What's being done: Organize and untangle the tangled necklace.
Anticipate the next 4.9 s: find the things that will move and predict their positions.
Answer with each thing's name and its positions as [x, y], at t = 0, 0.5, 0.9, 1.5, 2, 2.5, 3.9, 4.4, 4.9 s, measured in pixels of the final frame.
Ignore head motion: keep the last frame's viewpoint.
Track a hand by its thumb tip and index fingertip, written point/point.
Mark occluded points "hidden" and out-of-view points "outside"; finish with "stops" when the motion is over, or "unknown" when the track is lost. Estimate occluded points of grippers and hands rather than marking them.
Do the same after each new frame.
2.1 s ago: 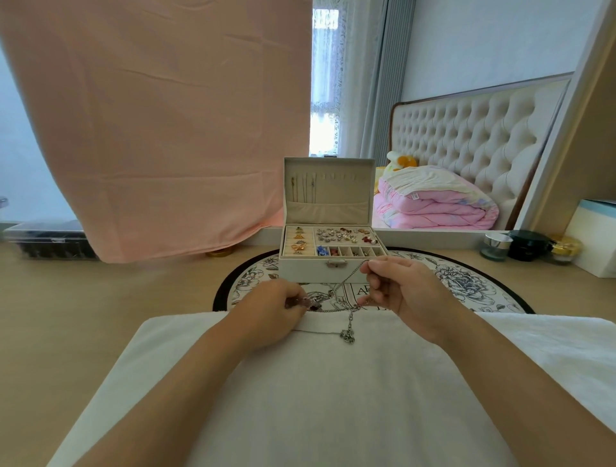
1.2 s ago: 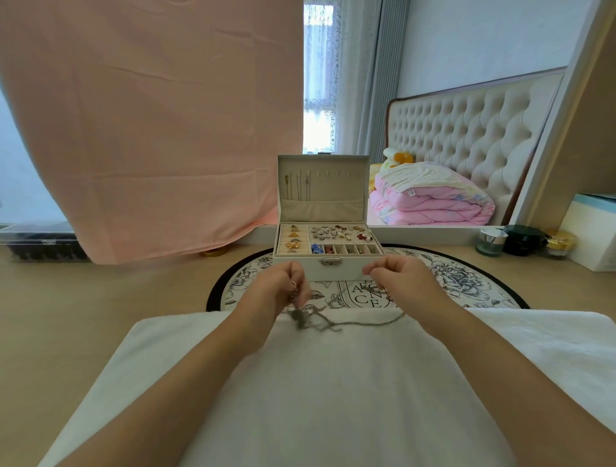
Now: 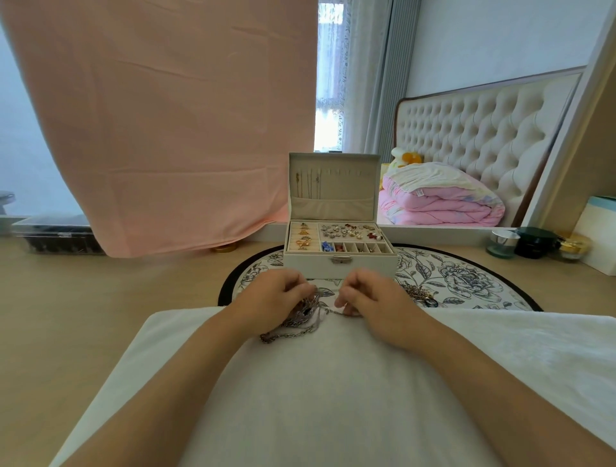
thin silver chain necklace: [327, 308] [339, 291] [346, 296] [352, 293] [336, 299] [345, 323] [340, 290] [350, 322] [347, 319]
silver link necklace with heart pendant: [296, 321] [315, 321] [314, 324] [339, 317] [326, 319] [314, 330] [316, 308] [309, 320] [308, 319]
left hand: [314, 285]/[310, 299] [313, 273]/[314, 287] [315, 286]/[294, 304] [338, 303]/[339, 304] [323, 274]/[334, 275] [285, 269]/[294, 279] [302, 250]/[299, 268] [301, 295]/[303, 300] [347, 311]/[350, 311]
right hand: [342, 289]/[342, 296] [354, 272]/[352, 282] [368, 274]/[368, 286] [365, 268]/[363, 277] [350, 317]/[347, 307] [367, 312]/[358, 294] [366, 313]/[365, 312] [366, 330]/[374, 326] [351, 319]/[347, 319]

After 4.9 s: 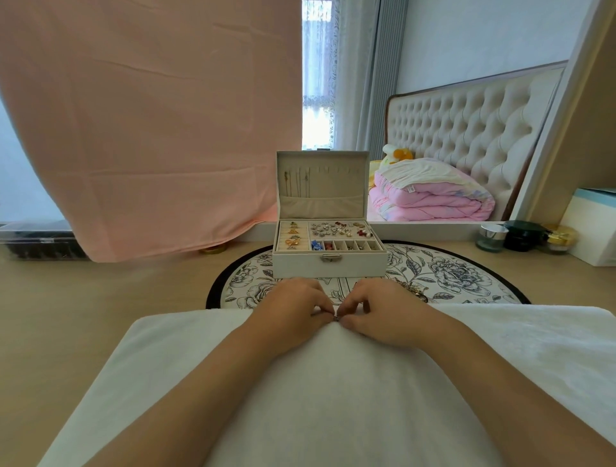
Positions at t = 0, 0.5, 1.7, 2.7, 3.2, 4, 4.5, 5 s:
thin silver chain necklace: [336, 318] [325, 284] [362, 325] [350, 325] [339, 325] [319, 297] [323, 289] [348, 288]
silver link necklace with heart pendant: [296, 319] [295, 319] [310, 342] [320, 323] [315, 337] [297, 351] [293, 335] [306, 320]
left hand: [337, 310]/[339, 309] [303, 261]/[314, 268] [291, 302]/[312, 301] [247, 247]/[248, 250] [279, 275]/[289, 266] [298, 266]/[304, 275] [256, 252]/[268, 258] [244, 254]/[244, 263]
right hand: [340, 318]/[336, 318] [343, 286]/[340, 291] [361, 287]/[359, 292] [351, 277]/[348, 285] [341, 284]/[338, 290] [337, 297]/[335, 304] [358, 280]/[354, 290] [373, 275]/[368, 284]

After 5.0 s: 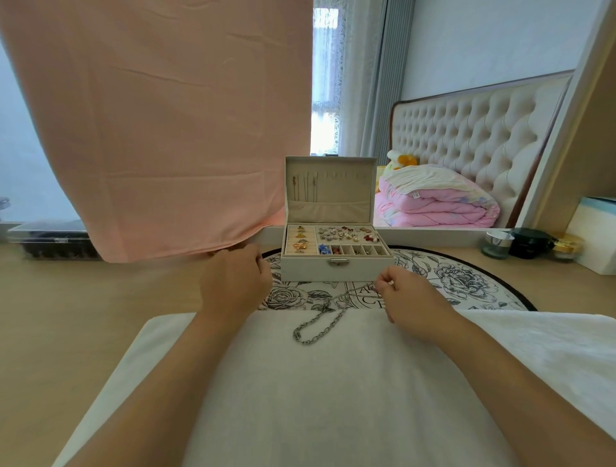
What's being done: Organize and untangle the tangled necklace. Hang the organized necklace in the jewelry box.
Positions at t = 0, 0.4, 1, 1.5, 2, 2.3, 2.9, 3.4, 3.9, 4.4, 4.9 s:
thin silver chain necklace: [356, 292] [373, 293] [372, 289] [366, 309] [345, 285] [342, 235] [328, 183] [325, 192] [323, 211] [327, 193] [325, 197]
left hand: [254, 257]/[254, 265] [237, 293]/[253, 273] [312, 293]/[313, 294] [352, 294]/[356, 276] [327, 250]/[319, 266] [313, 200]/[309, 211] [320, 160]/[317, 169] [316, 169]/[311, 183] [322, 196]/[324, 203] [318, 161]/[321, 170] [324, 166]/[321, 174]
right hand: [381, 280]/[376, 288] [391, 280]/[388, 286] [376, 261]/[372, 269] [355, 279]/[356, 288] [366, 256]/[364, 265] [356, 214]/[352, 222] [340, 160]/[347, 172] [332, 161]/[345, 176] [330, 195]/[332, 210] [337, 169]/[334, 181] [330, 171]/[330, 178]

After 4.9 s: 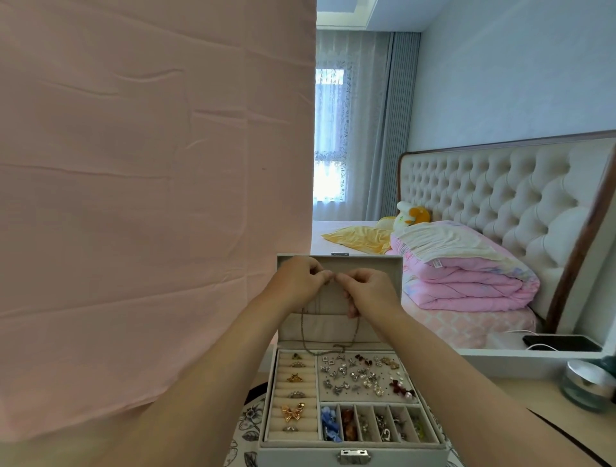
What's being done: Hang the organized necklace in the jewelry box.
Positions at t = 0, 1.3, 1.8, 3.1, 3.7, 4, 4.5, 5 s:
thin silver chain necklace: [331, 318] [337, 307] [334, 312] [329, 290] stops
left hand: [331, 270]/[326, 283] [315, 308]/[324, 299] [319, 327]/[322, 312] [289, 454]/[297, 455] outside outside outside [270, 444]/outside
right hand: [338, 276]/[338, 287] [331, 326]/[336, 336] [334, 293]/[338, 307] outside outside outside [357, 434]/[351, 458] outside

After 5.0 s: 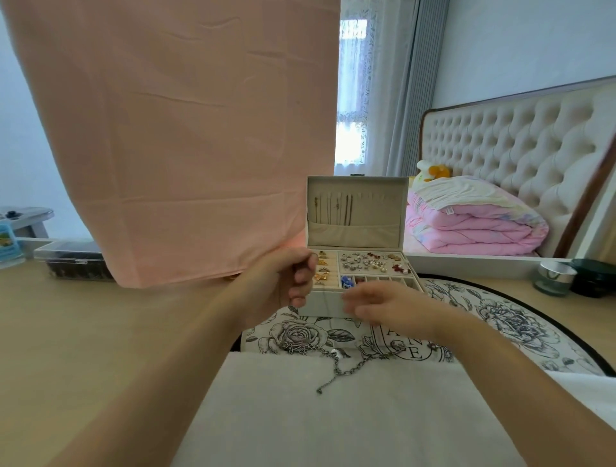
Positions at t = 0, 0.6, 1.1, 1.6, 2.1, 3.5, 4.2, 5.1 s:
silver link necklace with heart pendant: [335, 356] [347, 348] [478, 256] [459, 256] [440, 273] [409, 249] [419, 287] [390, 201]
left hand: [312, 254]/[312, 269] [339, 210]/[343, 220] [467, 139]/[480, 148] [467, 178]/[464, 187] [419, 208]/[421, 209] [386, 213]/[390, 213] [386, 237]/[380, 220] [381, 228]/[376, 226]
right hand: [353, 311]/[339, 298] [415, 255]/[417, 267] [475, 156]/[476, 172] [467, 175]/[463, 176] [418, 205]/[411, 198] [400, 221]/[399, 217] [426, 281]/[429, 287] [394, 185]/[394, 180]

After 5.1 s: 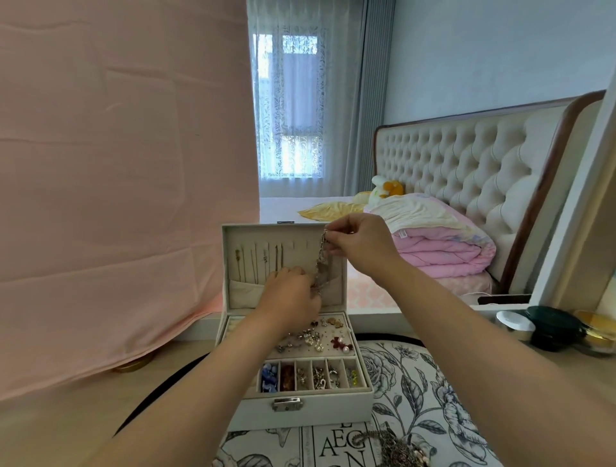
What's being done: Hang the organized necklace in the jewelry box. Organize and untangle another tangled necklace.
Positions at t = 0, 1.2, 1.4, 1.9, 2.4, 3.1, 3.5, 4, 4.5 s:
tangled bunch of necklaces: [399, 452] [399, 452] [399, 452] [399, 452] [399, 452] [399, 452] [385, 439] [329, 449] [310, 450]
left hand: [317, 290]/[314, 283] [309, 292]/[315, 284] [310, 292]/[315, 282] [311, 294]/[314, 278] [312, 294]/[315, 280] [343, 341]/[350, 322] outside/[390, 442] [313, 452]/[315, 439] outside/[306, 449]
right hand: [329, 238]/[328, 233] [322, 256]/[325, 263] [321, 263]/[315, 256] [326, 281]/[317, 276] [330, 294]/[320, 289] [365, 349]/[357, 340] outside/[388, 428] outside/[312, 459] outside/[309, 452]

